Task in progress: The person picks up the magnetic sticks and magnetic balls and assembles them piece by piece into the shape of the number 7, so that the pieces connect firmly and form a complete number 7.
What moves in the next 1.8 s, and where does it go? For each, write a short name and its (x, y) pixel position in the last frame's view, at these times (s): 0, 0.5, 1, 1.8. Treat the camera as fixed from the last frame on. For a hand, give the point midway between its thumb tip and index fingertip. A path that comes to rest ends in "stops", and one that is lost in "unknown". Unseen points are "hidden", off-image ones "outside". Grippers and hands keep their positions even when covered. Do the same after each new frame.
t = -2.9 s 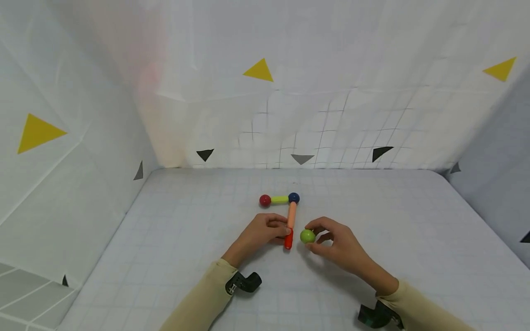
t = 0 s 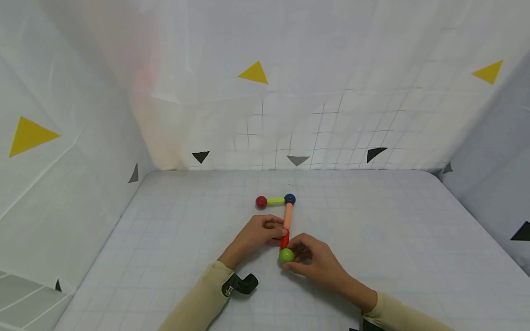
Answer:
left hand: (291, 227) (291, 228) (291, 227) (274, 207)

